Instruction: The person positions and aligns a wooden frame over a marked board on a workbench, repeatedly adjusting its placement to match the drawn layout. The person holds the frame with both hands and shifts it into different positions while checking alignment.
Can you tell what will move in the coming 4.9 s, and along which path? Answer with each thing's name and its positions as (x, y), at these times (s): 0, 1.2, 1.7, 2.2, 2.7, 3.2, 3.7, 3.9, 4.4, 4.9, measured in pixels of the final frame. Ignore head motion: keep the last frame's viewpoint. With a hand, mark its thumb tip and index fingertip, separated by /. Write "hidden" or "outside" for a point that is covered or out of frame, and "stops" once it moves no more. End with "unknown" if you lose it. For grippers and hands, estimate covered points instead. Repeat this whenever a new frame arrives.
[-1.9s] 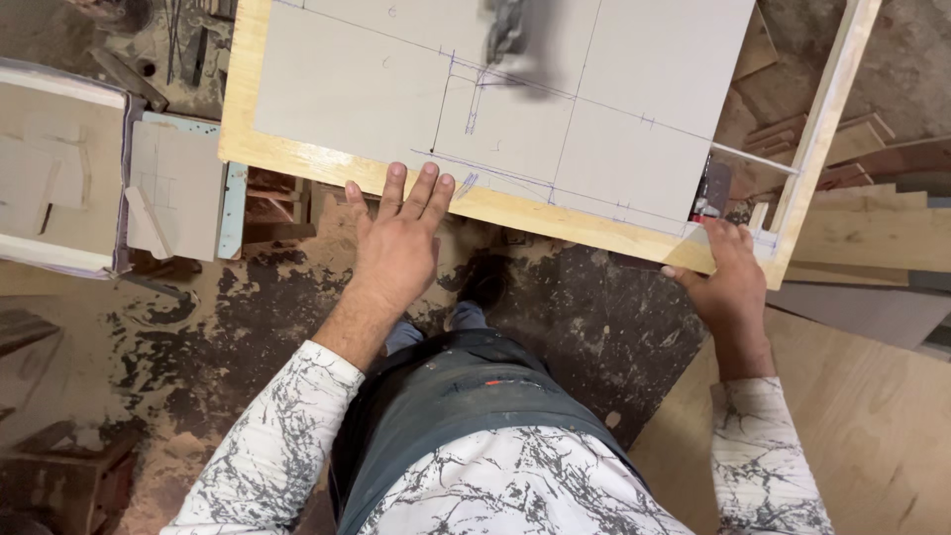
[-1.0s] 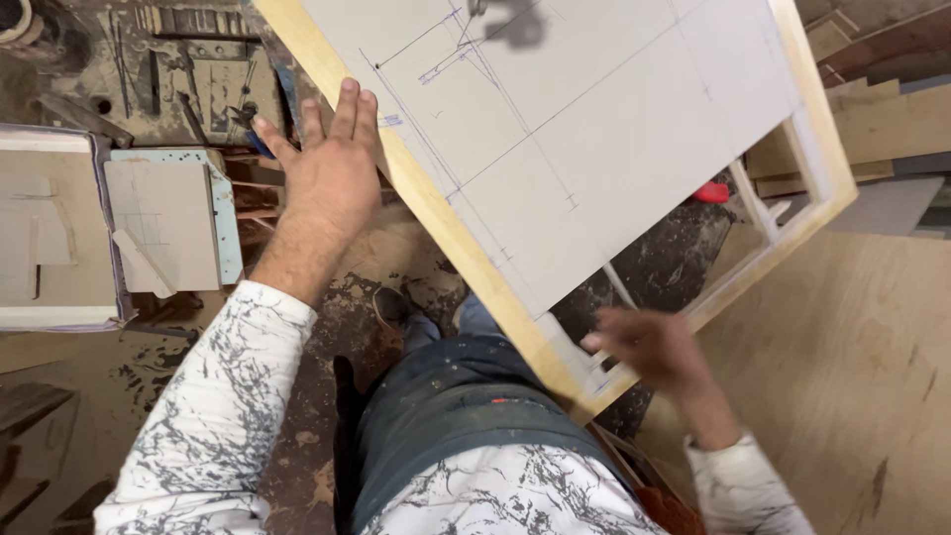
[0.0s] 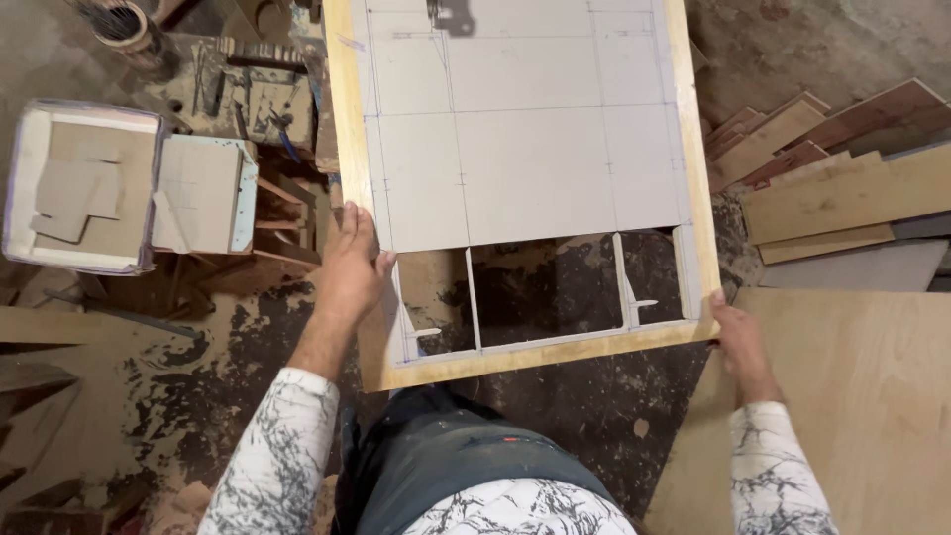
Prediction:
wood-framed white board with drawn layout and cutouts: (526, 116) (429, 132) (380, 122) (348, 120) (360, 150) (376, 158) (453, 191) (454, 200) (536, 215) (577, 151)
left hand: (396, 252)/(362, 201) (399, 430)/(405, 427) (177, 385)/(194, 372) (64, 340)/(76, 324) (74, 358)/(90, 346) (146, 393)/(167, 391) (376, 500)/(389, 493) (403, 532)/(408, 533) (312, 313)/(281, 287) (404, 296)/(420, 308)
right hand: (713, 293)/(701, 307) (428, 441)/(420, 444) (545, 282)/(535, 287) (545, 291)/(536, 291) (553, 317)/(542, 319) (569, 316)/(555, 324) (428, 497)/(408, 468) (459, 508)/(441, 471) (653, 475)/(636, 461) (717, 376)/(693, 359)

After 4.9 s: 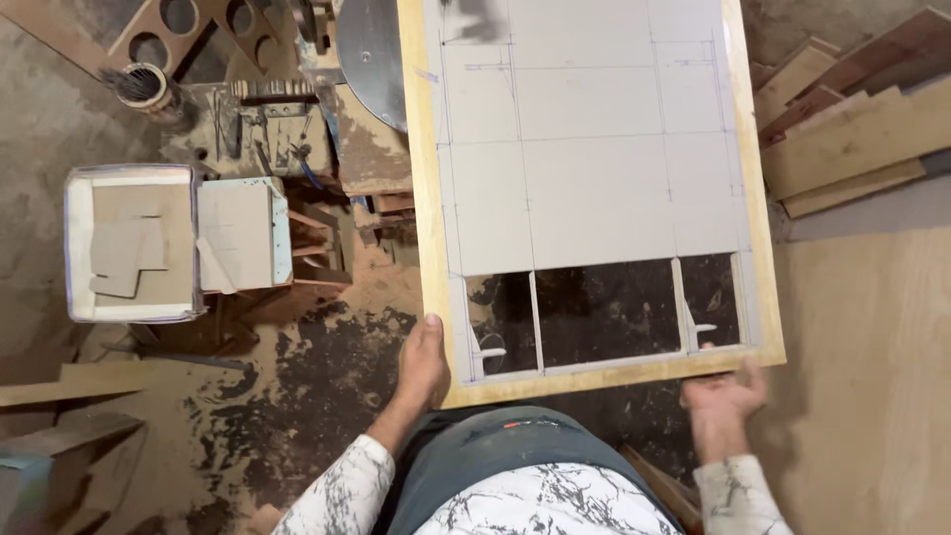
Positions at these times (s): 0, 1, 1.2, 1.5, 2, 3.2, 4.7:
wood-framed white board with drawn layout and cutouts: (591, 146) (612, 135) (610, 131) (612, 126) (614, 121) (606, 111) (609, 121)
left hand: (432, 319)/(448, 326) (449, 246)/(451, 258) (448, 245)/(452, 258) (448, 242)/(454, 252) stops
right hand: (754, 360)/(726, 341) (703, 352)/(707, 350) (701, 346)/(707, 345) (703, 340)/(710, 340) (706, 334)/(713, 333) (711, 319)/(719, 316) (708, 330)/(715, 328)

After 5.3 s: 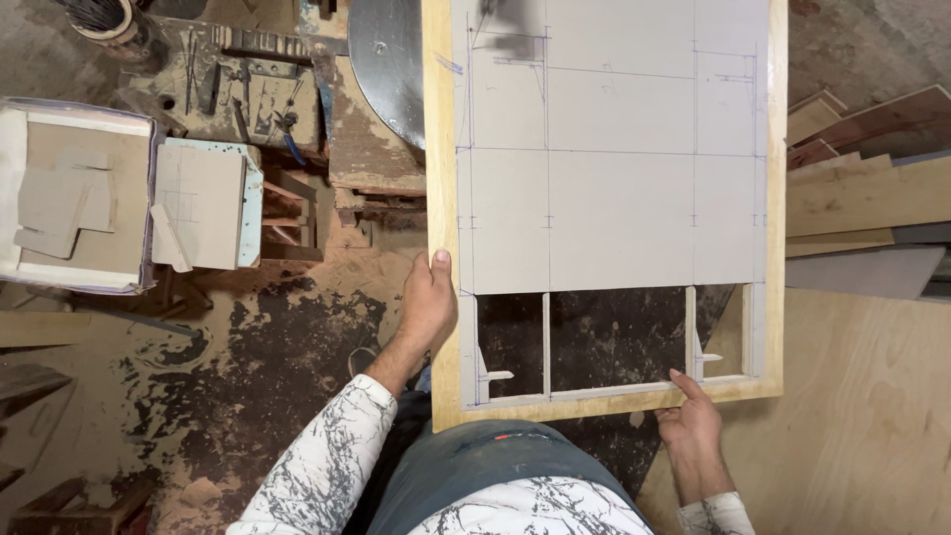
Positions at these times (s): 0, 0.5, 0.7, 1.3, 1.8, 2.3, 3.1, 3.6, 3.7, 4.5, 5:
wood-framed white board with drawn layout and cutouts: (620, 156) (618, 156) (619, 155) (620, 151) (622, 150) (623, 149) (623, 144) (625, 143) (625, 142) (626, 138) (626, 135)
left hand: (440, 254)/(444, 261) (440, 250)/(439, 257) (440, 248)/(441, 258) (441, 243)/(443, 260) (442, 243)/(444, 258) (443, 240)/(445, 256) (442, 237)/(445, 248) (443, 234)/(445, 245) (442, 233)/(445, 247) (442, 228)/(444, 239) (442, 225)/(431, 229)

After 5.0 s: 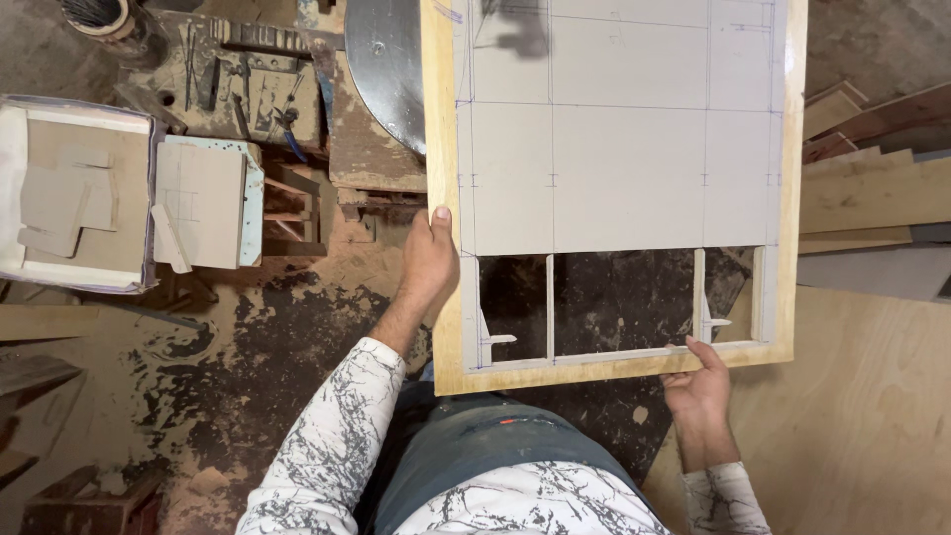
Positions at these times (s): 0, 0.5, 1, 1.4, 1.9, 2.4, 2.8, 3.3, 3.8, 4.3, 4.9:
left hand: (441, 209)/(430, 214) (441, 206)/(441, 221) (437, 204)/(441, 219) (437, 202)/(440, 215) (437, 199)/(438, 209) (437, 198)/(437, 211) (436, 196)/(438, 212) (439, 193)/(439, 207) (436, 191)/(436, 205) (436, 201)/(436, 213) (471, 236)/(432, 171)
right hand: (692, 342)/(692, 338) (691, 342)/(692, 340) (688, 341)/(688, 338) (688, 343)/(688, 339) (689, 341)/(687, 337) (688, 339)/(687, 334) (687, 338)/(688, 335) (693, 333)/(694, 330) (688, 335)/(690, 330) (688, 331)/(685, 336) (618, 354)/(622, 356)

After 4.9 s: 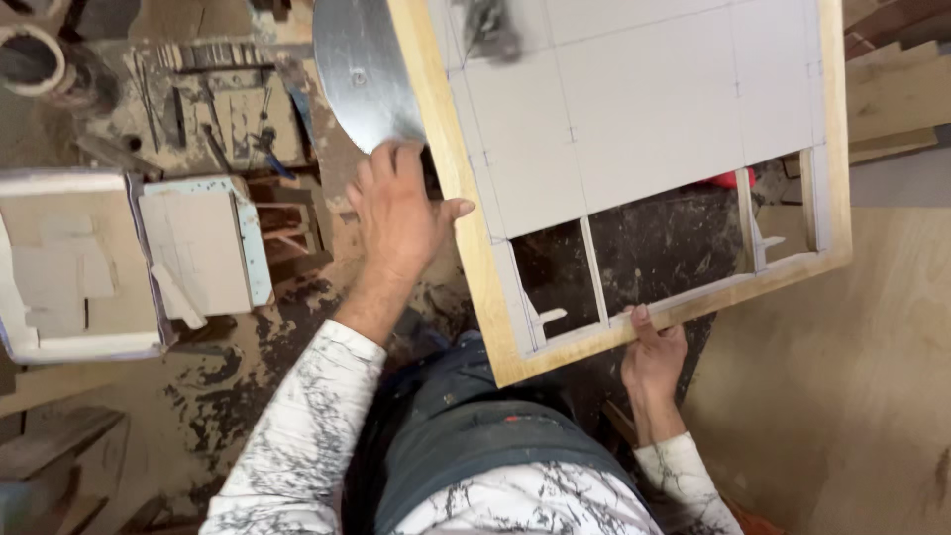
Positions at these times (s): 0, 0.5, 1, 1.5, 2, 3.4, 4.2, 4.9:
wood-framed white board with drawn layout and cutouts: (646, 37) (646, 40) (644, 9) outside outside (621, 29) (618, 3) (610, 8)
left hand: (470, 207)/(416, 142) (483, 221)/(429, 84) (503, 222)/(422, 100) (506, 218)/(420, 102) (512, 215)/(423, 106) (508, 204)/(452, 113) stops
right hand: (642, 304)/(646, 305) (675, 293)/(684, 295) (710, 250)/(718, 245) (721, 232)/(728, 230) (688, 269)/(679, 274) (718, 172)/(720, 159) (727, 143)/(730, 133) (729, 132)/(730, 120)

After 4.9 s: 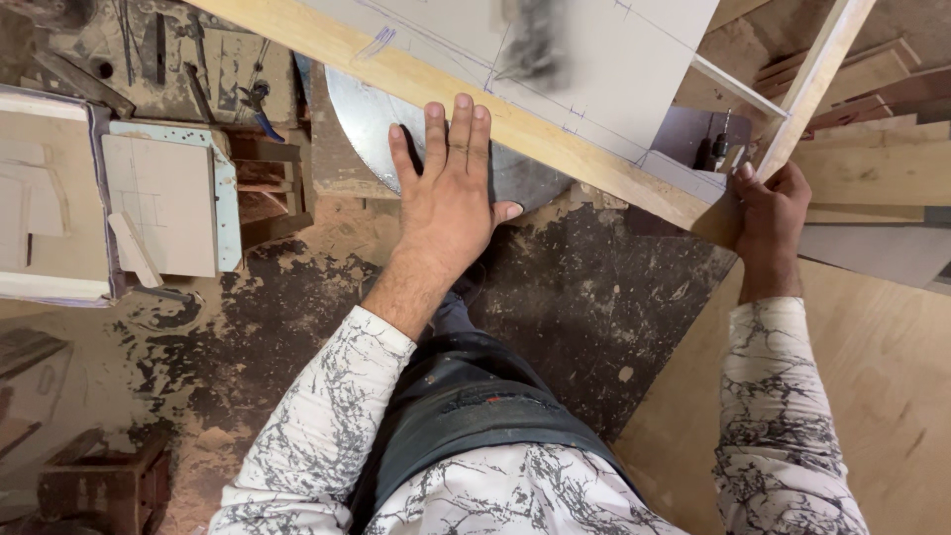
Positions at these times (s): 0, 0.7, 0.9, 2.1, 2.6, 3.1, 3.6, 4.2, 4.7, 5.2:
wood-framed white board with drawn layout and cutouts: (654, 18) (654, 22) (651, 25) (661, 23) (682, 17) (695, 23) (699, 43) (697, 73) (694, 62) (699, 65)
left hand: (518, 210)/(473, 110) (519, 208)/(473, 106) (518, 209)/(472, 106) (517, 185)/(456, 92) (513, 178)/(452, 91) (489, 181)/(442, 75) (476, 175)/(452, 64) (460, 238)/(436, 175) (464, 251)/(436, 199) (461, 250)/(435, 201)
right hand: (746, 166)/(749, 154) (750, 162)/(753, 152) (749, 161)/(752, 151) (728, 211)/(726, 199) (693, 280)/(694, 270) (582, 362)/(575, 356) (763, 293)/(762, 291) (691, 342)/(689, 339) (703, 331)/(701, 332) (701, 340)/(697, 339)

